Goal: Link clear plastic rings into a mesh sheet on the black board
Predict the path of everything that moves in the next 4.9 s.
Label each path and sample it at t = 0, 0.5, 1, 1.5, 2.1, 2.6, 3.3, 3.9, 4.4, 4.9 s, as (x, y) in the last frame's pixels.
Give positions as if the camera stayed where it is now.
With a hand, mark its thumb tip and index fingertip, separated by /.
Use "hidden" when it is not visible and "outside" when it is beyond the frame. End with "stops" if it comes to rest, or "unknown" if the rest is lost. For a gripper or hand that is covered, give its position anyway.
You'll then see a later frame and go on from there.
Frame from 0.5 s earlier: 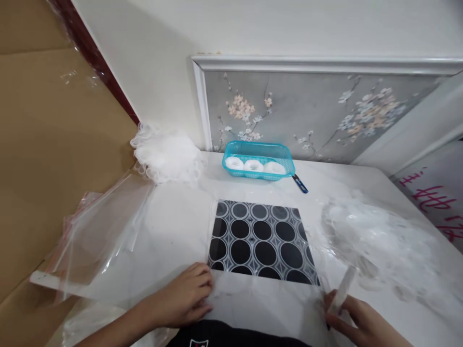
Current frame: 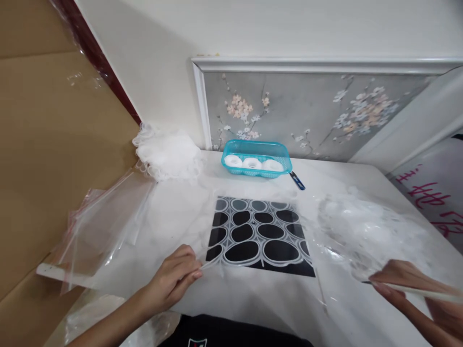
white stick tool: (302, 260) (274, 241) (250, 224) (238, 220) (269, 197) (291, 236) (253, 238) (282, 225) (303, 207) (333, 229)
left hand: (197, 273)/(200, 279) (205, 267)/(206, 274) (220, 251)/(220, 240) (223, 258)/(221, 244) (221, 256)/(220, 244) (226, 233)/(227, 219) (233, 253)/(238, 239) (261, 261)/(257, 237) (262, 263)/(258, 238) (290, 268)/(283, 236)

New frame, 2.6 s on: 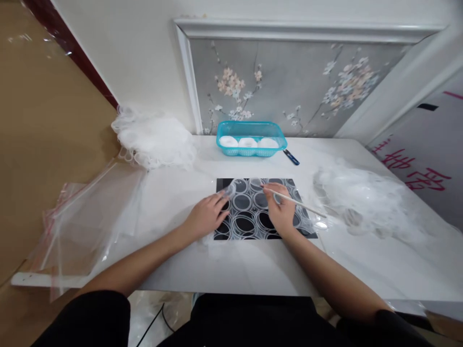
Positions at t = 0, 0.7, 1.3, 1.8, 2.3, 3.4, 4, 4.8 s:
white stick tool: (295, 201) (257, 212) (282, 196) (302, 176) (330, 192) (353, 174) (355, 194) (309, 200)
left hand: (229, 212)/(228, 198) (238, 230)/(241, 217) (267, 232)/(260, 212) (268, 234)/(261, 213) (294, 234)/(283, 208) stops
right hand: (264, 191)/(258, 191) (244, 209)/(238, 211) (265, 202)/(261, 205) (290, 180)/(281, 179) (305, 188)/(296, 190) (339, 166)/(329, 165) (330, 183)/(321, 180) (306, 193)/(298, 191)

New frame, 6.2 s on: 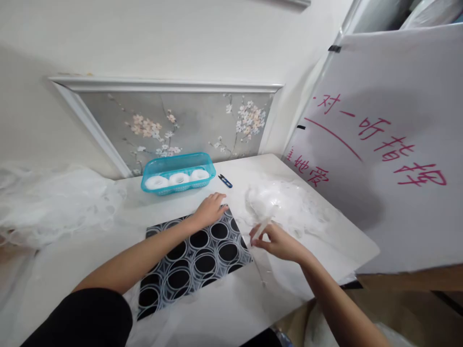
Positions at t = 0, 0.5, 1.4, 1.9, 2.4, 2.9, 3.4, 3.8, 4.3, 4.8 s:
white stick tool: (264, 225) (256, 221) (249, 246) (252, 219) (242, 234) (228, 259) (222, 239) (222, 242) (221, 244) (226, 208)
clear plastic ring mesh sheet: (192, 259) (197, 258) (196, 256) (196, 248) (195, 250) (197, 249) (194, 251) (197, 254) (197, 254) (192, 258)
left hand: (228, 208)/(228, 200) (232, 268)/(234, 242) (233, 270)/(237, 242) (231, 286)/(232, 250) (225, 291)/(225, 255) (224, 292)/(225, 256) (208, 298)/(207, 260) (199, 302)/(203, 265) (200, 303)/(204, 264) (193, 314)/(198, 267)
right hand: (252, 239)/(250, 243) (240, 227)/(237, 229) (241, 237)/(234, 235) (238, 216)/(234, 219) (223, 240)/(219, 242) (225, 247)/(218, 245) (207, 239)/(204, 241) (202, 251)/(200, 252) (202, 255)/(200, 255) (209, 209)/(204, 209)

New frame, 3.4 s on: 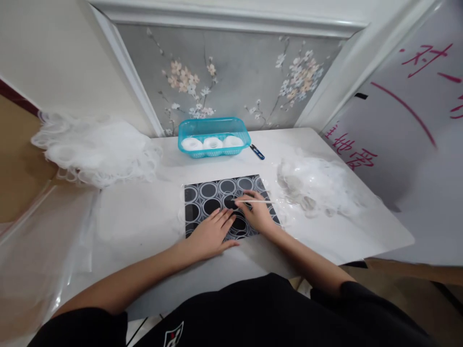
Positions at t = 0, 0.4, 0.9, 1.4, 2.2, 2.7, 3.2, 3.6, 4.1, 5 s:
white stick tool: (255, 201) (253, 204) (252, 206) (266, 173) (230, 208) (225, 216) (235, 203) (233, 206) (233, 207) (239, 200)
clear plastic ring mesh sheet: (227, 207) (229, 210) (229, 210) (228, 213) (228, 214) (229, 216) (225, 226) (228, 223) stops
bunch of clear plastic rings: hidden hidden hidden hidden hidden hidden (209, 215) (209, 223) (204, 222) (224, 215)
left hand: (241, 244)/(237, 217) (232, 246)/(233, 220) (233, 246)/(234, 219) (230, 253)/(230, 220) (209, 253)/(209, 229) (204, 251)/(208, 230) (205, 217)/(205, 207) (206, 220)/(205, 217) (202, 223)/(202, 223) (202, 215)/(203, 208)
right hand: (240, 199)/(236, 201) (234, 208)/(231, 209) (234, 212)/(231, 212) (247, 172)/(241, 171) (210, 215)/(208, 217) (211, 216)/(207, 219) (215, 213)/(214, 210) (212, 218)/(211, 217) (210, 220)/(209, 221) (232, 200)/(232, 200)

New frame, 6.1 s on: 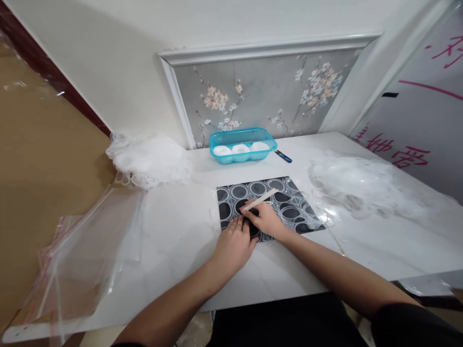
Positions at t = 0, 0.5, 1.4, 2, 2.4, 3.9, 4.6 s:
white stick tool: (259, 200) (259, 201) (245, 200) (232, 222) (261, 139) (304, 166) (340, 138)
clear plastic ring mesh sheet: (265, 208) (266, 210) (265, 209) (265, 210) (261, 213) (289, 175) (312, 159)
bunch of clear plastic rings: hidden hidden hidden hidden hidden (262, 146) (225, 146)
left hand: (255, 239)/(248, 222) (256, 238)/(249, 223) (255, 243)/(239, 222) (255, 244)/(242, 230) (246, 221)/(241, 218) (264, 127)/(263, 136) (241, 145)/(237, 148)
right hand: (242, 210)/(241, 213) (243, 212)/(240, 214) (230, 216)/(227, 219) (230, 206)/(226, 209) (233, 156)/(233, 161) (279, 176)/(273, 177) (299, 142)/(295, 145)

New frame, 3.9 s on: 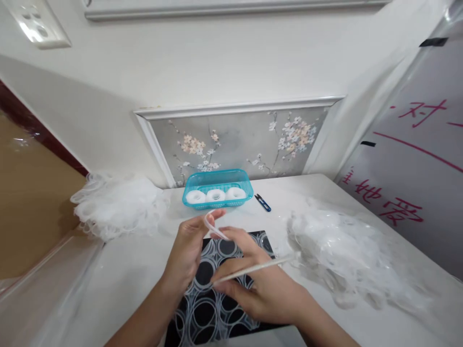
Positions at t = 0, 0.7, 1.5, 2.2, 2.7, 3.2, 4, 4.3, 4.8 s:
white stick tool: (255, 268) (296, 235) (263, 231) (214, 238) (203, 241) (220, 210) (226, 241) (222, 249) (244, 244)
clear plastic ring mesh sheet: (226, 294) (247, 280) (233, 288) (226, 293) (225, 294) (221, 296) (224, 293) stops
bunch of clear plastic rings: (215, 227) (203, 194) (199, 199) stops
left hand: (212, 212)/(221, 211) (219, 194)/(216, 196) (211, 258)/(206, 257) (178, 254)/(179, 249) (197, 292)/(194, 269) (197, 293)/(198, 270) (201, 300)/(204, 269) (201, 303)/(204, 270) (200, 299)/(202, 266)
right hand: (221, 283)/(214, 284) (251, 233)/(245, 237) (251, 250)/(251, 257) (197, 258)/(197, 258) (187, 256)/(188, 258) (199, 219)/(197, 219) (207, 253)/(208, 255) (208, 257)/(205, 258) (231, 246)/(230, 248)

